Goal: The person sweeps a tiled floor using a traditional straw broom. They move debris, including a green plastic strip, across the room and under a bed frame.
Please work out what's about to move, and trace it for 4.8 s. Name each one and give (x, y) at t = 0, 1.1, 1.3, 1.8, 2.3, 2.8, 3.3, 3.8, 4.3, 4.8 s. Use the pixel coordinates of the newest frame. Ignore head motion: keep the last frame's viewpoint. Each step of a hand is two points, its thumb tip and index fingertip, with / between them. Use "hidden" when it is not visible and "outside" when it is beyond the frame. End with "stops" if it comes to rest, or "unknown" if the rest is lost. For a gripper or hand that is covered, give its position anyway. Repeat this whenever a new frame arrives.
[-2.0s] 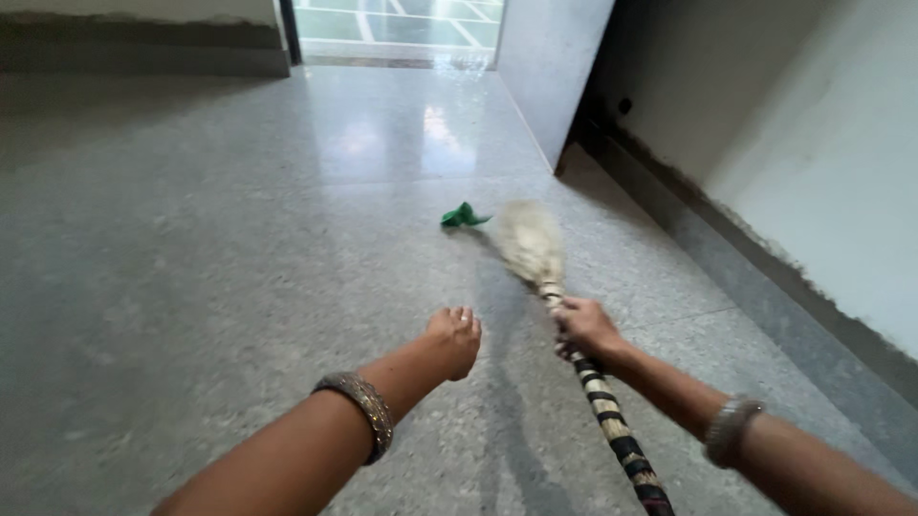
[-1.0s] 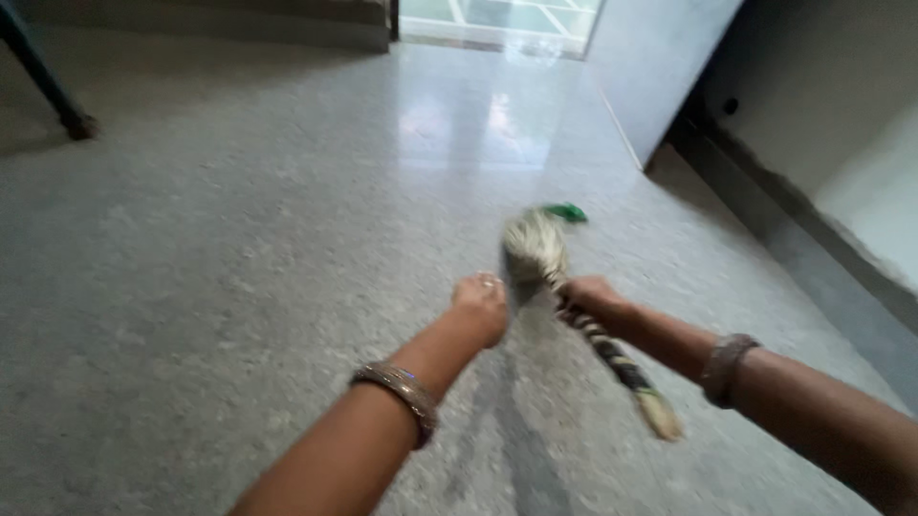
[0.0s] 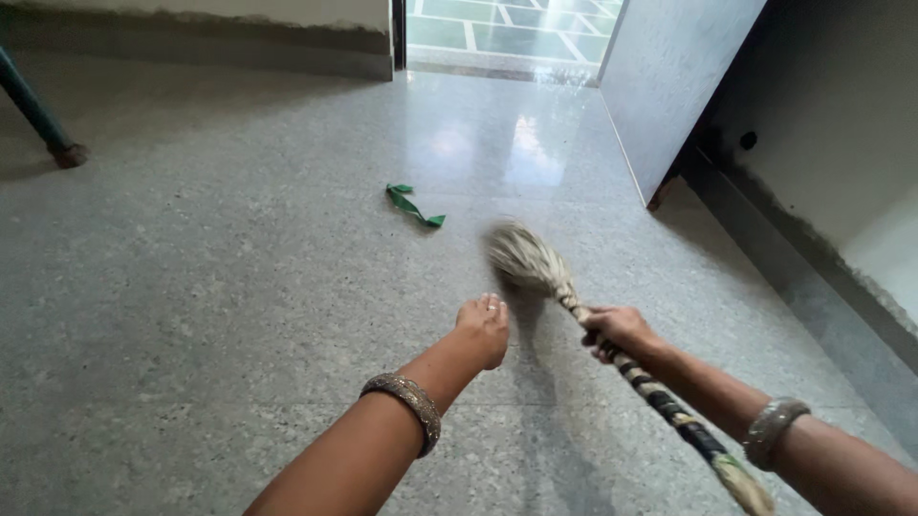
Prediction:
straw broom with striped handle: (581, 312) (724, 355) (809, 342) (798, 321) (732, 292) (658, 266) (585, 264) (518, 292) (451, 275) (474, 252)
green plastic strip: (412, 208) (412, 208) (412, 208) (412, 208) (412, 208) (412, 208) (412, 208) (389, 205) (368, 203) (368, 203)
left hand: (496, 338)/(500, 300) (656, 344)/(669, 300) (653, 329)/(662, 296) (649, 315)/(661, 282) (617, 301)/(628, 273) (526, 286)/(540, 260) (482, 282)/(487, 252) (409, 291)/(414, 260) (374, 297)/(381, 252) (353, 304)/(357, 269)
right hand: (591, 323)/(590, 323) (735, 369)/(726, 356) (794, 344)/(789, 340) (784, 309)/(780, 315) (724, 284)/(719, 291) (647, 269)/(644, 274) (571, 268)/(570, 274) (499, 284)/(510, 286) (450, 293)/(454, 283) (490, 261)/(481, 252)

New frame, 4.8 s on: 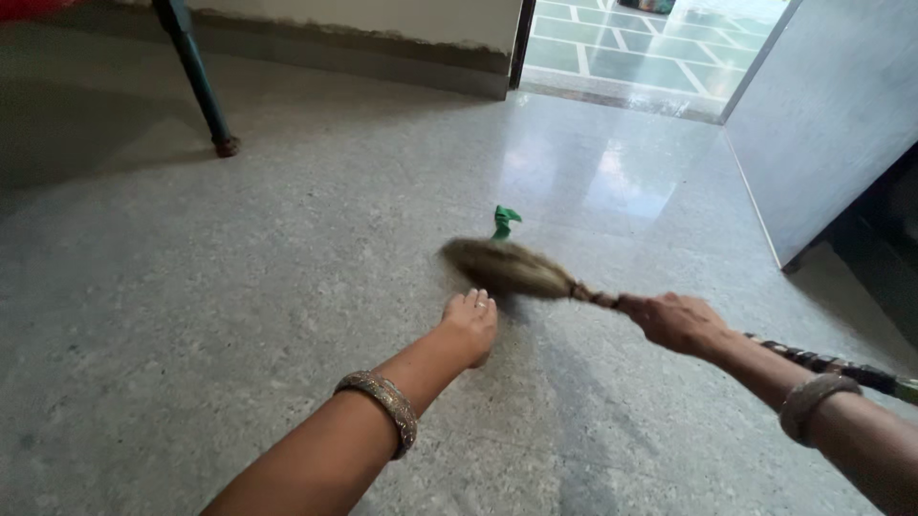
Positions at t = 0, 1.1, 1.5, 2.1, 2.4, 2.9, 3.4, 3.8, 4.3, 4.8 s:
straw broom with striped handle: (614, 302) (625, 244) (732, 292) (651, 243) (562, 303) (513, 286) (477, 258) (461, 232) (378, 240) (272, 246)
green plastic strip: (503, 224) (504, 173) (492, 177) stops
left hand: (482, 334)/(487, 299) (495, 296)/(509, 256) (543, 286)/(548, 262) (514, 284)/(528, 244) (483, 274)/(488, 244) (431, 293)/(443, 243) (386, 288)/(393, 247) (335, 298)/(347, 250) (208, 313)/(221, 255) (66, 323)/(43, 263)
right hand: (633, 315)/(619, 302) (637, 254)/(646, 259) (744, 294)/(760, 298) (654, 253)/(667, 261) (582, 293)/(588, 300) (532, 283)/(536, 287) (495, 268)/(494, 265) (475, 247)/(473, 248) (393, 254)/(394, 253) (291, 259)/(290, 254)

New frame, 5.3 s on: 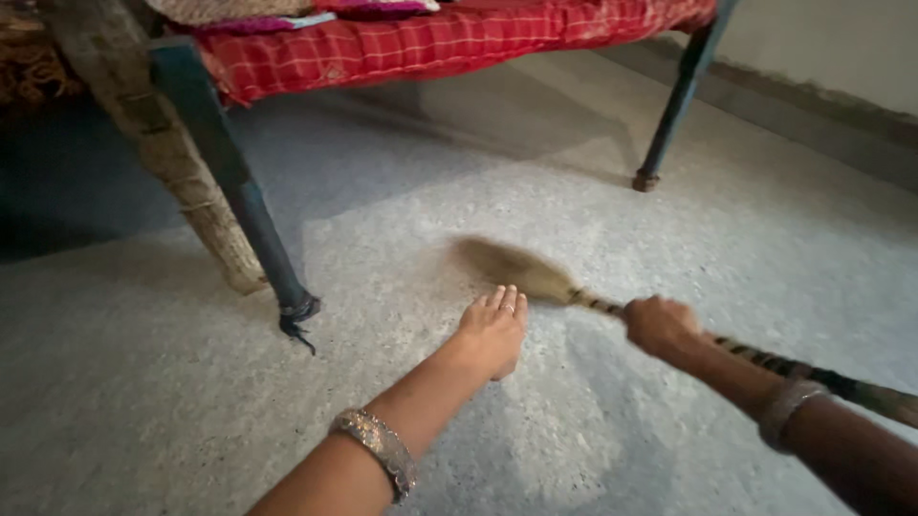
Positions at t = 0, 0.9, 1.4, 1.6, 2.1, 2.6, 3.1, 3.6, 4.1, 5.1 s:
straw broom with striped handle: (614, 310) (446, 310) (577, 287) (658, 304) (804, 354) (856, 373) (838, 325) (825, 278) (718, 253) (685, 209)
left hand: (505, 335)/(516, 291) (423, 320)/(418, 274) (512, 302)/(514, 249) (590, 292)/(597, 247) (723, 277)/(734, 239) (798, 312)/(822, 276) (751, 275)/(774, 236) (762, 275)/(788, 229) (684, 242)/(703, 205) (596, 226)/(610, 192)
right hand: (627, 330)/(623, 324) (471, 309)/(463, 299) (601, 297)/(597, 293) (675, 321)/(666, 309) (824, 363)/(815, 360) (883, 385)/(873, 385) (868, 330)/(858, 328) (853, 285)/(856, 296) (750, 260)/(738, 255) (701, 219)/(689, 214)

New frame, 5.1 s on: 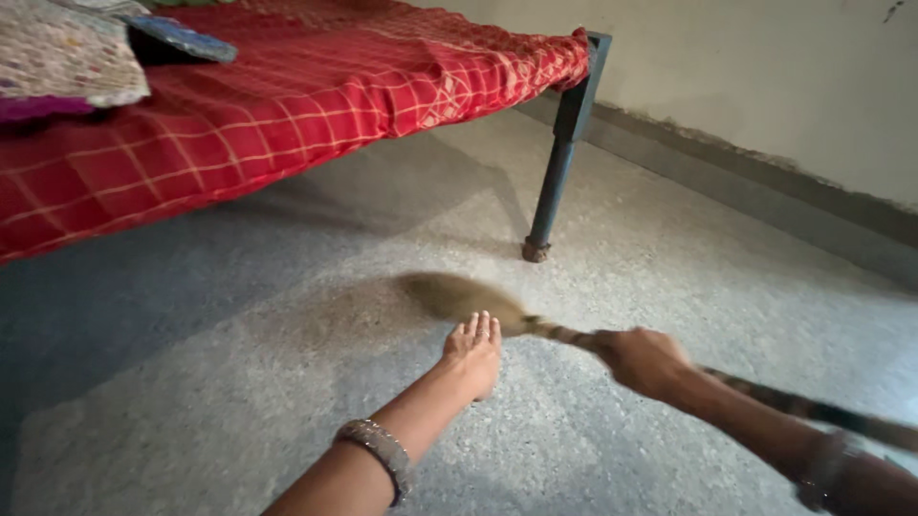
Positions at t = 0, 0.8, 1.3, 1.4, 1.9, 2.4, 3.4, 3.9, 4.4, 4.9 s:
straw broom with striped handle: (588, 341) (480, 325) (403, 344) (436, 304) (470, 303) (596, 324) (857, 388) outside outside outside
left hand: (482, 374)/(493, 319) (394, 389)/(400, 326) (382, 356)/(378, 310) (381, 353)/(379, 308) (444, 334)/(442, 280) (529, 331)/(535, 264) (780, 364)/(807, 317) (891, 408)/outside outside outside
right hand: (609, 357)/(593, 345) (501, 337)/(486, 328) (424, 357)/(418, 349) (456, 320)/(438, 306) (491, 313)/(478, 302) (619, 332)/(609, 327) (890, 401)/(880, 403) outside outside outside

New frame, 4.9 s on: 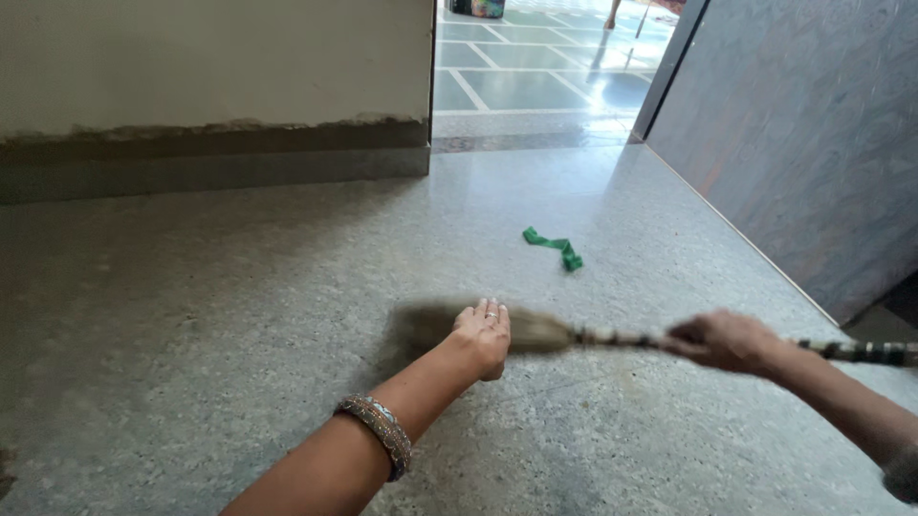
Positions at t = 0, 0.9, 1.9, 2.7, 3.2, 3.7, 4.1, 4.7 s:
straw broom with striped handle: (653, 341) (836, 370) (580, 299) (386, 285) (235, 243) (150, 223) (101, 207) outside
left hand: (495, 346)/(499, 306) (618, 379)/(629, 326) (432, 352)/(439, 310) (318, 323)/(300, 261) (111, 319)/(105, 248) outside outside outside
right hand: (667, 347)/(671, 349) (857, 386)/(912, 401) (581, 312)/(605, 320) (428, 304)/(406, 269) (280, 255)/(271, 251) (195, 234)/(199, 238) (138, 206)/(127, 212) (44, 209)/(23, 208)

